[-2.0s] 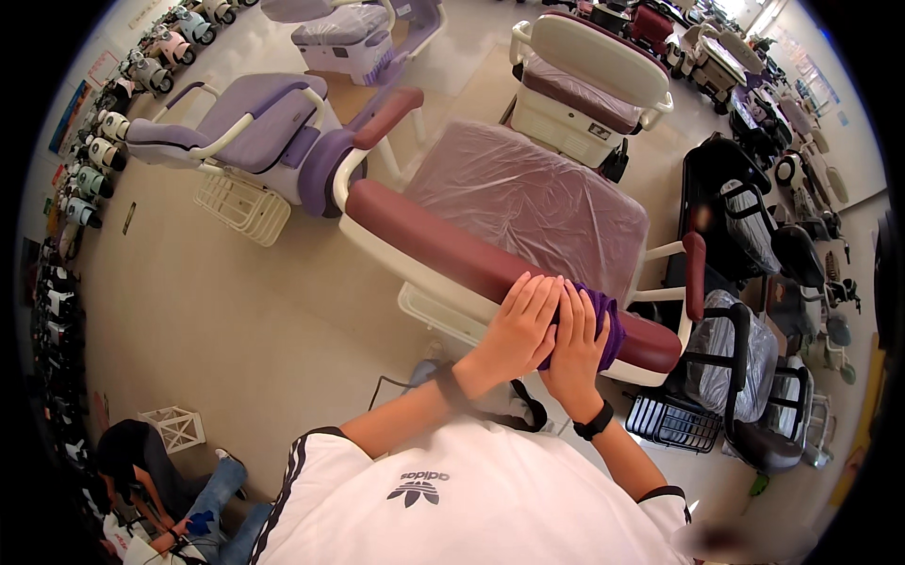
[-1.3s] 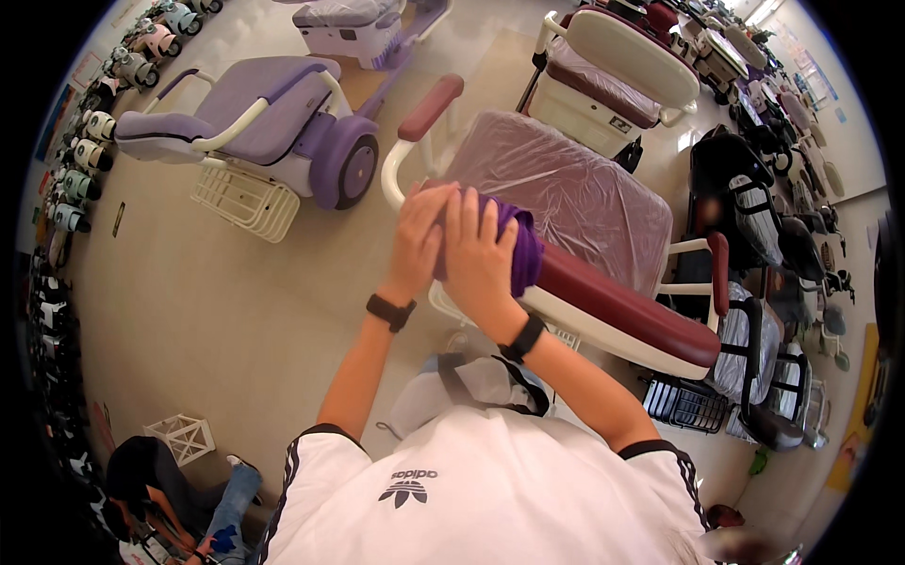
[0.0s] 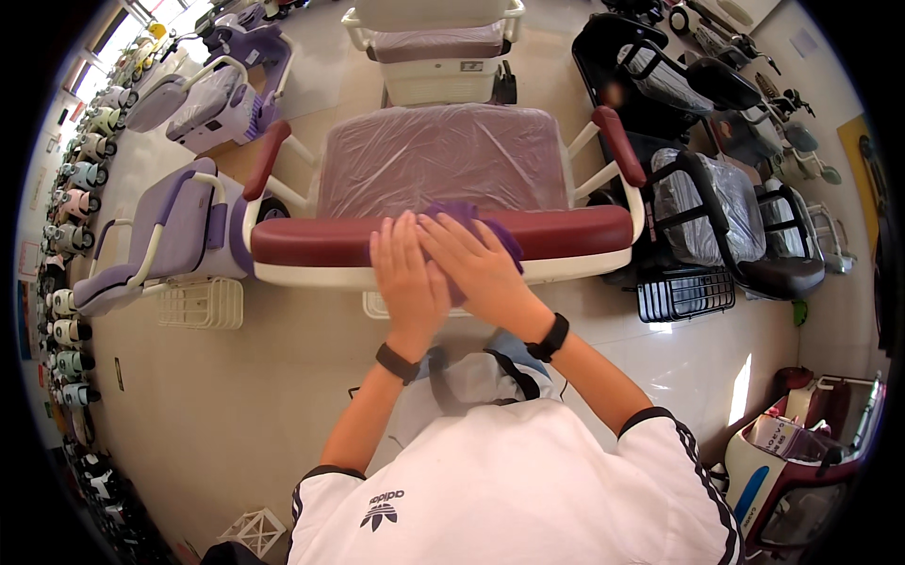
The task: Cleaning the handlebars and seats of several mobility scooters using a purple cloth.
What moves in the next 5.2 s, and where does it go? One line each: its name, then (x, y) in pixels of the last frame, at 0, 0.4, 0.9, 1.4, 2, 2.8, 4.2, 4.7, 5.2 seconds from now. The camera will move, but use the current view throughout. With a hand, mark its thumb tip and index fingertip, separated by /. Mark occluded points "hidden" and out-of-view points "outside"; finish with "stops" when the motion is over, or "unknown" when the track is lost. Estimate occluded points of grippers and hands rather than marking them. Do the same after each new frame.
purple cloth: (472, 249) (607, 230) (613, 231) (616, 231) (605, 236) (640, 207) (601, 126) (604, 125) (613, 142)
left hand: (440, 257)/(422, 213) (601, 237)/(585, 199) (616, 248)/(606, 205) (624, 251)/(608, 205) (625, 271)/(613, 226) (630, 224)/(620, 191) (593, 122)/(576, 109) (595, 123)/(588, 109) (615, 154)/(603, 137)
right hand: (455, 275)/(431, 227) (600, 249)/(595, 205) (611, 256)/(612, 216) (623, 261)/(618, 217) (633, 261)/(616, 229) (656, 214)/(633, 194) (603, 121)/(585, 106) (609, 124)/(595, 106) (627, 152)/(617, 133)

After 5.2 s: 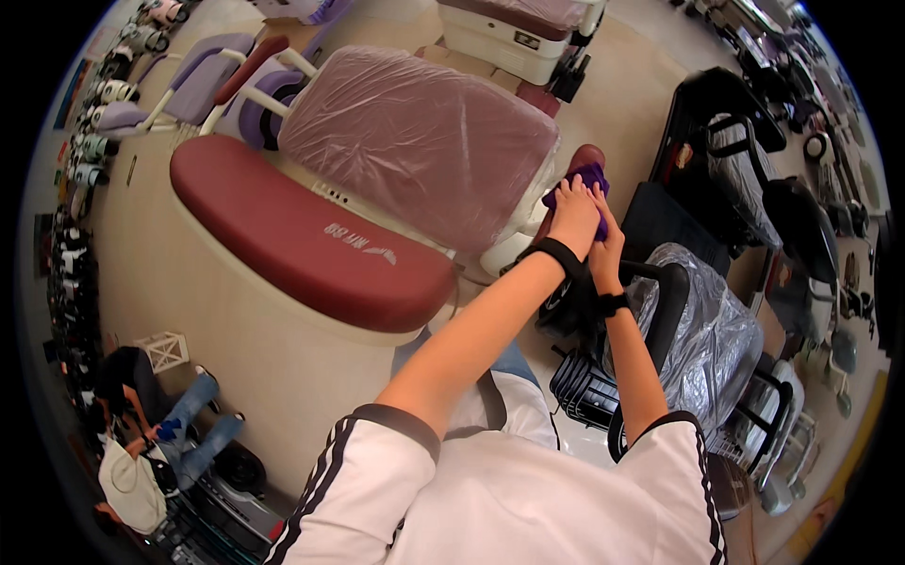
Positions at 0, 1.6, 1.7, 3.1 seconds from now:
purple cloth: (585, 198) (322, 281) (313, 275) (202, 180)
left hand: (582, 213)/(582, 185) (298, 278)/(295, 245) (288, 272)/(283, 238) (193, 196)/(189, 169)
right hand: (593, 221)/(593, 190) (331, 301)/(287, 249) (318, 292)/(273, 242) (199, 198)/(185, 159)

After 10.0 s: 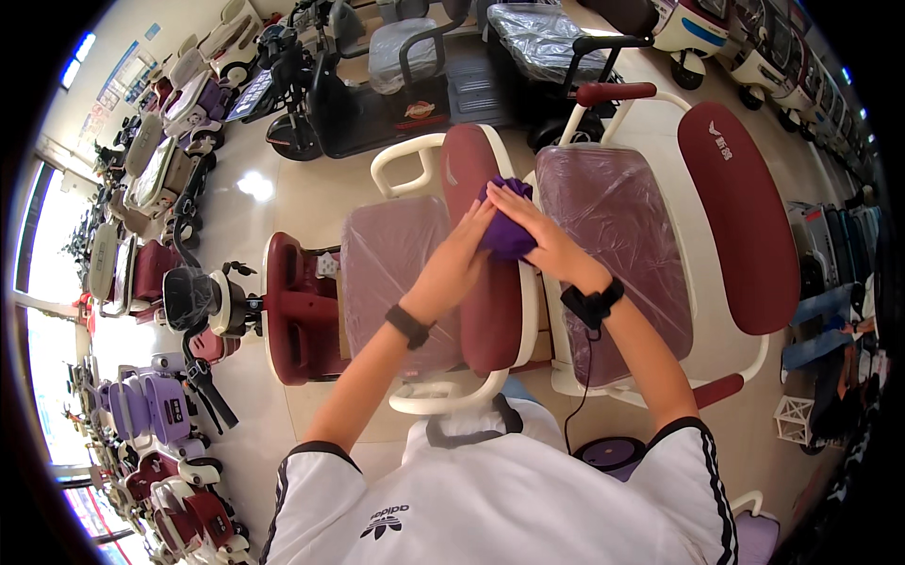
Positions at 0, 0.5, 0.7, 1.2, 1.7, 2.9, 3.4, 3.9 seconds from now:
purple cloth: (508, 219) (487, 158) (486, 160) (511, 222) (533, 359) (308, 463) (264, 417) (257, 443)
left hand: (480, 250)/(495, 199) (471, 164)/(474, 134) (471, 159)/(472, 135) (494, 245)/(503, 208) (516, 388)/(528, 351) (297, 468)/(285, 451) (276, 453)/(254, 434) (262, 461)/(244, 444)
right hand: (505, 241)/(492, 187) (492, 161)/(469, 127) (488, 161)/(469, 132) (525, 242)/(505, 205) (542, 378)/(531, 346) (314, 449)/(280, 444) (283, 434)/(253, 429) (263, 438)/(237, 438)

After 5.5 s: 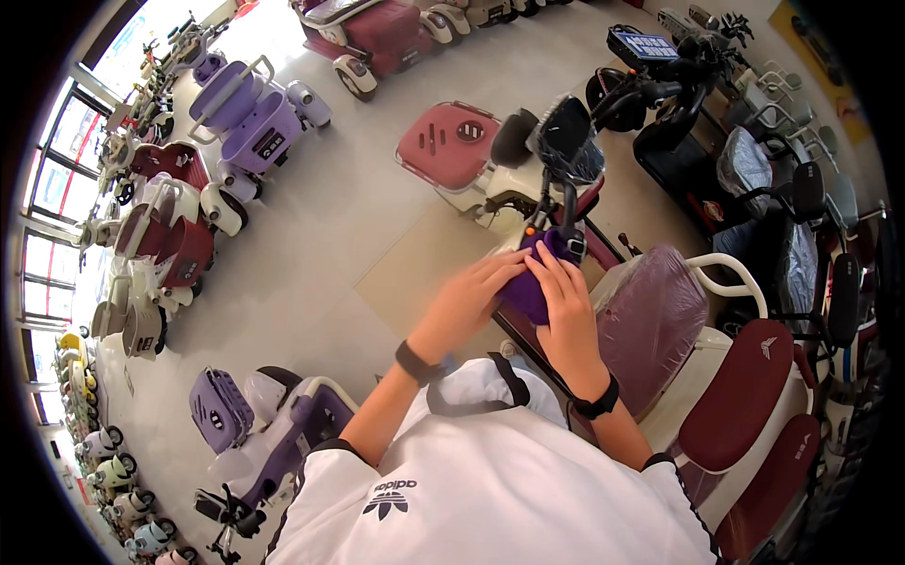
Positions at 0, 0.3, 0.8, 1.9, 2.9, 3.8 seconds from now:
purple cloth: (536, 278) (464, 345) (432, 250) (455, 166) (455, 151) (482, 149)
left hand: (484, 335)/(509, 307) (442, 344)/(464, 310) (114, 332)/(130, 358) (468, 154)/(468, 155) (460, 151)/(470, 147) (484, 145)/(493, 142)
right hand: (542, 330)/(524, 284) (495, 349)/(473, 311) (439, 247)/(440, 226) (460, 181)/(469, 157) (453, 169)/(470, 152) (475, 169)/(503, 153)

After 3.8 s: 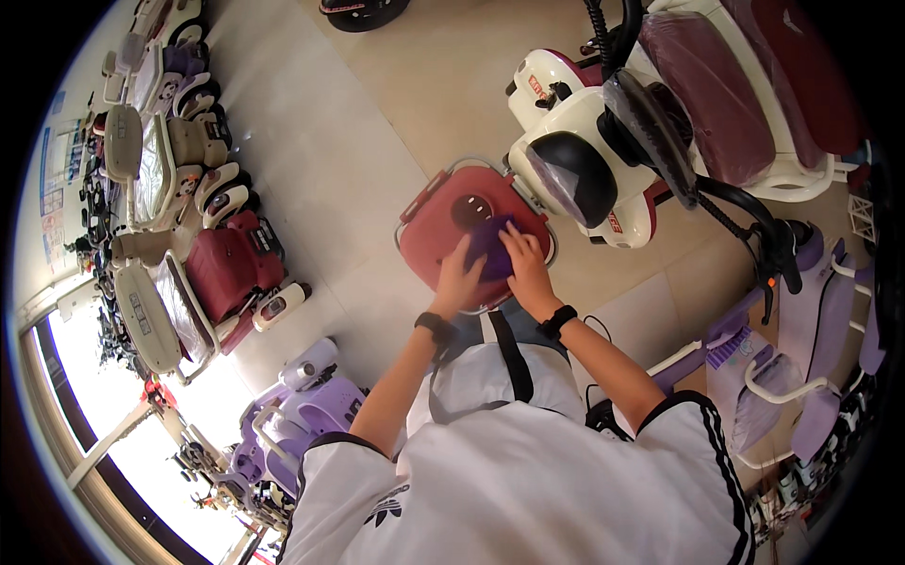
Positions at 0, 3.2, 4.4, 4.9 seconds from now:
purple cloth: (489, 247) (541, 243) (523, 260) (457, 304)
left hand: (485, 245)/(476, 226) (527, 246)/(526, 226) (502, 263)/(509, 238) (446, 300)/(458, 279)
right hand: (515, 262)/(503, 221) (550, 268)/(550, 225) (523, 292)/(526, 254) (467, 324)/(466, 293)

